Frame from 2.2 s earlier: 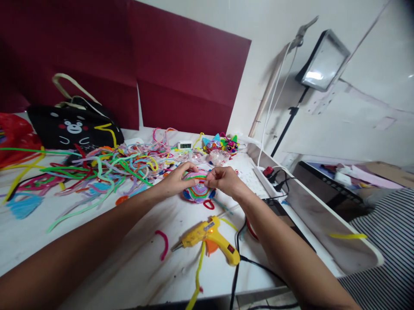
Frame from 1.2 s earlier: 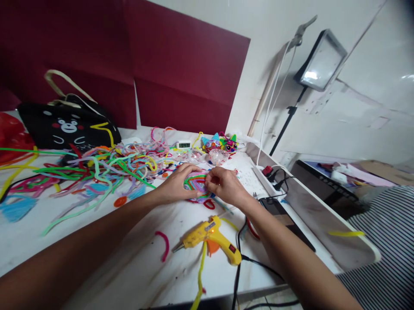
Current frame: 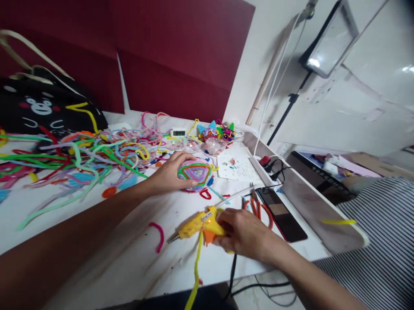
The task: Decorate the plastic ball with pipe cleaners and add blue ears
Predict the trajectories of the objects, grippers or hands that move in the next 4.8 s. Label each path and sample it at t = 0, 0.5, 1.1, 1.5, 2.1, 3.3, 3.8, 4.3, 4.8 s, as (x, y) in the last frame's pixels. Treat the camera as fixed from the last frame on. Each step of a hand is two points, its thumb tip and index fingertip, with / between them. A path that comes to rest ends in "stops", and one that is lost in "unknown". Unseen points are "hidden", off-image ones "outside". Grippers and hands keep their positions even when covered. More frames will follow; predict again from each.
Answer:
yellow hot glue gun: (207, 224) (208, 213) (229, 180) (231, 183) (225, 188) (223, 188) (216, 190) (217, 191) (221, 191)
right hand: (218, 240)/(223, 233) (222, 231)/(226, 226) (230, 199)/(235, 196) (226, 198)/(227, 190) (221, 201)/(219, 195) (225, 202)/(220, 193) (219, 203)/(214, 193) (219, 204)/(217, 191) (225, 205)/(220, 195)

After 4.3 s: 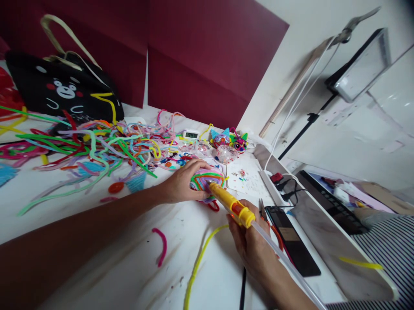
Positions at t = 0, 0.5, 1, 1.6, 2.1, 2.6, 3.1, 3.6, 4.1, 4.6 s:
yellow hot glue gun: (233, 206) (238, 207) (242, 208) (241, 208) (243, 208) (240, 208) (231, 208) (241, 209) stops
right hand: (231, 221)/(231, 206) (239, 222)/(236, 212) (239, 222)/(240, 208) (239, 223)/(238, 210) (241, 222)/(241, 207) (238, 221)/(238, 209) (231, 223)/(231, 210) (239, 222)/(237, 208) (241, 223)/(241, 210) (238, 224)/(237, 213)

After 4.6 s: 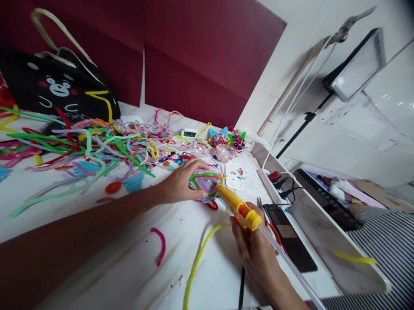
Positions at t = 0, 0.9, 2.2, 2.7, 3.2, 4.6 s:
yellow hot glue gun: (240, 208) (237, 209) (236, 209) (239, 206) (241, 203) (245, 197)
right hand: (237, 222)/(236, 211) (234, 221)/(236, 206) (233, 222)/(235, 207) (231, 220)/(230, 210) (231, 217)/(230, 214) (235, 212)/(236, 208)

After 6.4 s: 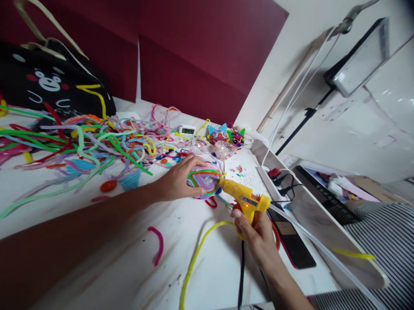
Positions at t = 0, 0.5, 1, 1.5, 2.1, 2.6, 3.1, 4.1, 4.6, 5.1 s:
yellow hot glue gun: hidden hidden (248, 198) (235, 224) (227, 225) stops
left hand: (203, 189)/(207, 167) (204, 191)/(208, 169) (204, 190)/(207, 167) (204, 186)/(203, 164) (204, 186)/(204, 164) (204, 186)/(205, 164) (203, 187)/(205, 165) (202, 175)/(207, 167) stops

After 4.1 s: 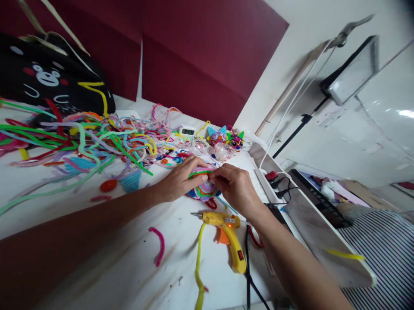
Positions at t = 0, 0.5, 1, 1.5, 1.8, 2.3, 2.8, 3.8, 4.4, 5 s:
plastic ball decorated with colorful pipe cleaners: (202, 183) (204, 185) (204, 186) (205, 185) (204, 185) (204, 185) (202, 184) (204, 182) (204, 178) (205, 175)
left hand: (204, 177)/(209, 169) (203, 177)/(208, 169) (203, 178)/(208, 170) (203, 178)/(208, 170) (203, 177)/(209, 170) (202, 176)/(206, 170) (199, 175)/(207, 169) (202, 174)/(206, 168) (204, 194)/(205, 162) (204, 192)/(200, 157)
right hand: (215, 179)/(209, 181) (217, 182)/(213, 179) (220, 181)/(214, 178) (218, 182)/(215, 179) (217, 181)/(216, 178) (211, 182)/(219, 175) (213, 182)/(218, 178) (228, 185)/(227, 183) (239, 241)/(237, 237) (239, 208)/(238, 209)

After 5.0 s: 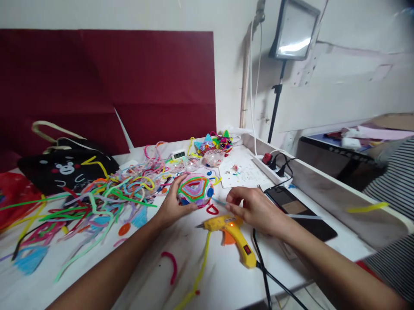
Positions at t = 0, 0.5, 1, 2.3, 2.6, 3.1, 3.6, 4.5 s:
plastic ball decorated with colorful pipe cleaners: (195, 189) (194, 201) (194, 201) (191, 183) (190, 187) (189, 189) (181, 183) (169, 177)
left hand: (197, 205)/(186, 175) (165, 180)/(171, 185) (178, 199)/(179, 183) (187, 195)/(181, 177) (192, 199)/(181, 178) (194, 201)/(180, 177) (187, 193)/(169, 173) (179, 186)/(156, 172)
right hand: (229, 207)/(229, 208) (235, 204)/(233, 204) (234, 206)/(229, 204) (205, 181)/(208, 179) (205, 184)/(207, 182) (207, 185)/(206, 183) (222, 188)/(219, 188) (226, 194)/(226, 197)

